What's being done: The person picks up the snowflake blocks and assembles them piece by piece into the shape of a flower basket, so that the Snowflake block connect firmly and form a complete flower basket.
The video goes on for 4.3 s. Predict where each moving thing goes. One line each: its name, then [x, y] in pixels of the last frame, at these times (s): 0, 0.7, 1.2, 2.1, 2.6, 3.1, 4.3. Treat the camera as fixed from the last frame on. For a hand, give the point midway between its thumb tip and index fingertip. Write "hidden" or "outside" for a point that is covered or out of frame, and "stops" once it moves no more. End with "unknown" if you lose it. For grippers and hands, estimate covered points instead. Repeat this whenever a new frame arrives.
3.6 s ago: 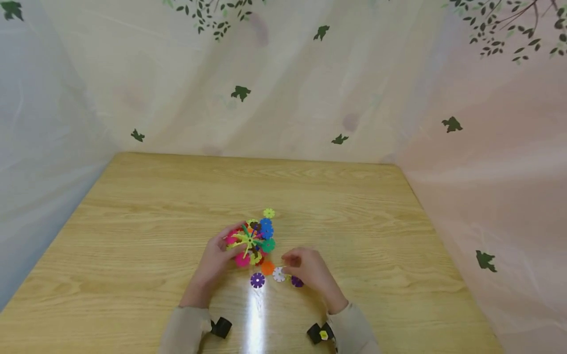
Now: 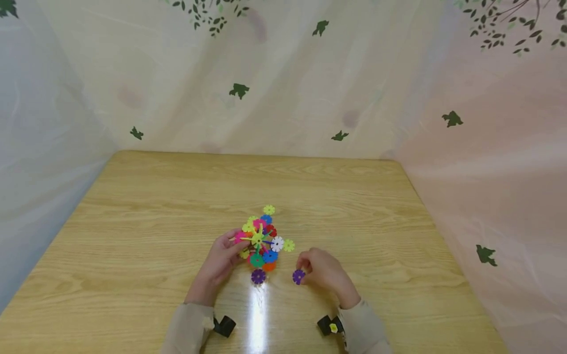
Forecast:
purple snowflake block: [299, 276] [294, 275] [293, 276] [279, 235] [278, 236] [276, 237] [270, 229]
right hand: [301, 276] [296, 275] [294, 277] [285, 233] [283, 234] [282, 236] [288, 232]

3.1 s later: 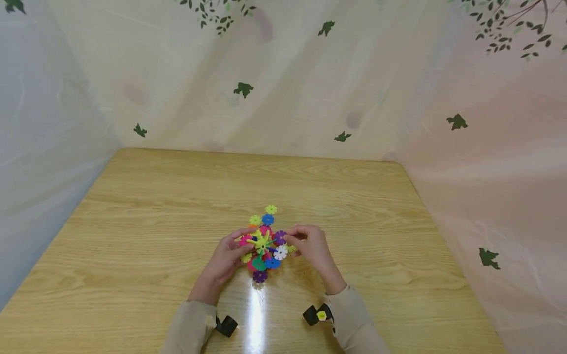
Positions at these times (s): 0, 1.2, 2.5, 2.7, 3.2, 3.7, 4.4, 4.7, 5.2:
multicolored snowflake block basket: [263, 249] [255, 239] [257, 246] [256, 246] [256, 248] [258, 250] [257, 240] [240, 234] [228, 233]
white snowflake block: [281, 253] [272, 243] [268, 257] [267, 258] [267, 260] [268, 263] [260, 255] [242, 246] [230, 245]
purple snowflake block: [280, 238] [274, 230] [275, 244] [275, 246] [275, 249] [277, 252] [274, 250] [255, 241] [243, 239]
yellow snowflake block: [291, 248] [291, 248] [275, 227] [274, 231] [272, 234] [273, 238] [275, 236] [257, 226] [246, 224]
left hand: [258, 238] [247, 233] [249, 235] [250, 235] [254, 238] [254, 240] [246, 233] [228, 229] [214, 226]
right hand: [285, 237] [291, 232] [279, 223] [277, 225] [276, 231] [276, 234] [280, 230] [275, 224] [265, 236]

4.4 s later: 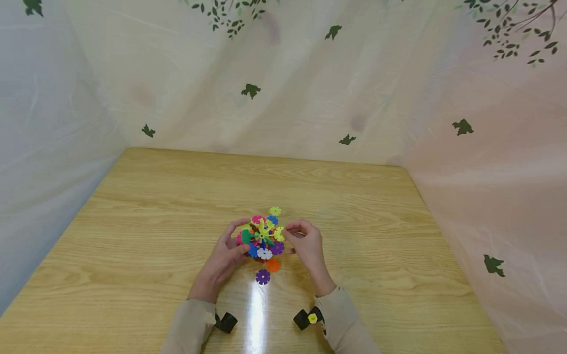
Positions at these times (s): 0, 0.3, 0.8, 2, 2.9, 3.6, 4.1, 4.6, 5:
multicolored snowflake block basket: [261, 238] [245, 231] [233, 230] [248, 238] [251, 238] [255, 238] [251, 234] [248, 234] [252, 239]
white snowflake block: [264, 253] [247, 243] [235, 242] [246, 252] [250, 251] [254, 250] [251, 248] [247, 248] [249, 252]
purple snowflake block: [277, 248] [259, 238] [248, 235] [260, 250] [264, 249] [267, 249] [264, 244] [260, 244] [264, 250]
yellow snowflake block: [279, 234] [262, 223] [250, 222] [266, 236] [270, 236] [272, 235] [269, 231] [265, 231] [269, 238]
purple snowflake block: hidden [269, 232] [268, 231] [270, 221] [269, 221] [268, 222] [265, 219] [261, 219] [267, 225]
left hand: [251, 230] [233, 225] [220, 223] [238, 228] [241, 227] [245, 226] [241, 225] [236, 225] [241, 228]
right hand: [284, 229] [279, 223] [269, 235] [272, 216] [272, 218] [272, 221] [280, 210] [276, 209] [275, 206]

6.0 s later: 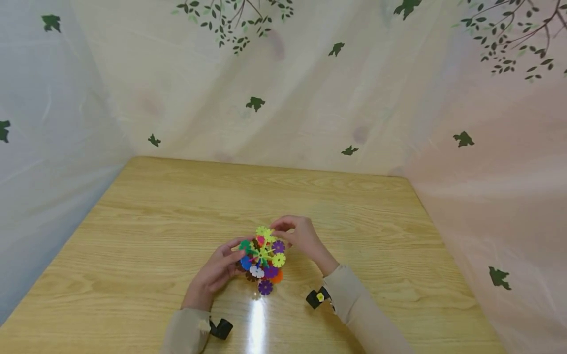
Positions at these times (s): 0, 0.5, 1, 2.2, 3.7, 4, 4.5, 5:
multicolored snowflake block basket: [262, 258] [263, 261] [264, 264] [253, 241] [252, 240] [244, 237] [213, 236] [242, 243]
white snowflake block: [257, 271] [257, 277] [257, 279] [238, 240] [235, 232] [226, 229] [195, 229] [224, 233]
purple snowflake block: [272, 271] [271, 278] [271, 279] [245, 253] [238, 245] [227, 243] [194, 242] [222, 247]
yellow snowflake block: [279, 260] [280, 265] [280, 268] [259, 254] [252, 251] [240, 248] [207, 248] [233, 256]
purple snowflake block: [278, 246] [280, 252] [281, 254] [270, 247] [265, 248] [255, 246] [223, 247] [248, 258]
yellow snowflake block: [269, 236] [271, 240] [270, 243] [271, 234] [269, 236] [262, 233] [232, 235] [259, 246]
white snowflake block: hidden hidden hidden [256, 261] [256, 261] [256, 261] [257, 261] [270, 231]
left hand: [252, 245] [255, 249] [254, 250] [243, 240] [249, 240] [238, 237] [208, 237] [233, 242]
right hand: [272, 231] [273, 237] [271, 239] [276, 230] [274, 234] [275, 233] [259, 260] [274, 232]

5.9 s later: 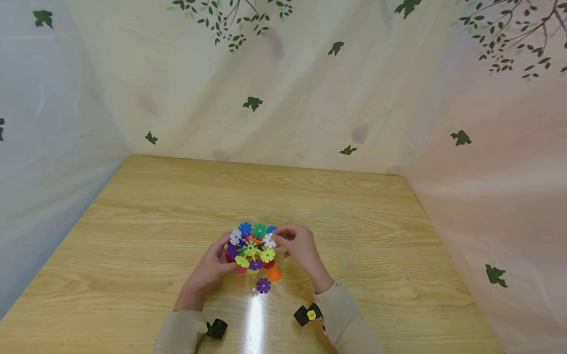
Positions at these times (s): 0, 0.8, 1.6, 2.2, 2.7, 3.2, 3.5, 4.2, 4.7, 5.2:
multicolored snowflake block basket: [251, 248] [253, 249] [256, 249] [302, 237] [325, 236] stops
white snowflake block: [236, 237] [239, 238] [243, 237] [293, 222] [316, 221] stops
purple snowflake block: [232, 251] [235, 252] [240, 251] [288, 234] [311, 230] stops
yellow snowflake block: [242, 261] [245, 262] [249, 260] [296, 244] [317, 240] stops
purple snowflake block: [256, 265] [259, 266] [264, 264] [308, 251] [328, 247] stops
yellow snowflake block: [268, 255] [270, 256] [273, 256] [318, 247] [339, 242] stops
white snowflake block: [269, 240] [272, 242] [273, 242] [318, 235] [341, 233] stops
orange snowflake block: [275, 274] [275, 274] [275, 274] [275, 274] [275, 274] [275, 274] [274, 274] [285, 254] [280, 244] [280, 246]
left hand: [244, 247] [248, 250] [253, 249] [282, 235] [249, 230] [261, 248] [263, 251] [255, 247] [266, 244] [267, 246]
right hand: [273, 236] [273, 240] [277, 238] [324, 229] [346, 228] unknown

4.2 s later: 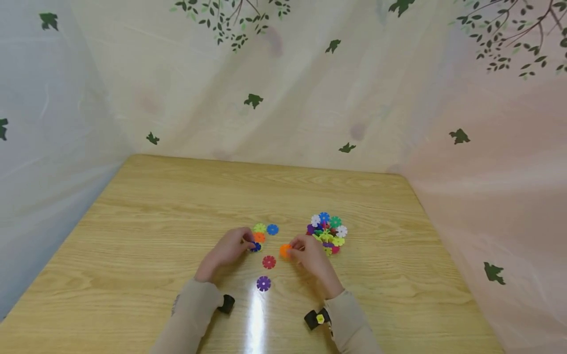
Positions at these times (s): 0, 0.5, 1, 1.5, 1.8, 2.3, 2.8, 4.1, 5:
dark blue snowflake block: [256, 247] [267, 244] [267, 240] [272, 246] [269, 243] [248, 240] [251, 234] [261, 237] [253, 238]
orange snowflake block: [285, 251] [280, 241] [280, 242] [282, 247] [278, 244] [259, 239] [261, 232] [272, 233] [261, 235]
red snowflake block: [268, 262] [268, 262] [268, 262] [268, 262] [268, 262] [269, 261] [276, 240] [284, 235] [274, 237]
left hand: [255, 244] [266, 241] [267, 243] [273, 249] [268, 246] [249, 242] [254, 237] [269, 234] [262, 235]
right hand: [288, 250] [282, 241] [283, 243] [284, 245] [282, 244] [269, 260] [277, 239] [282, 236] [276, 238]

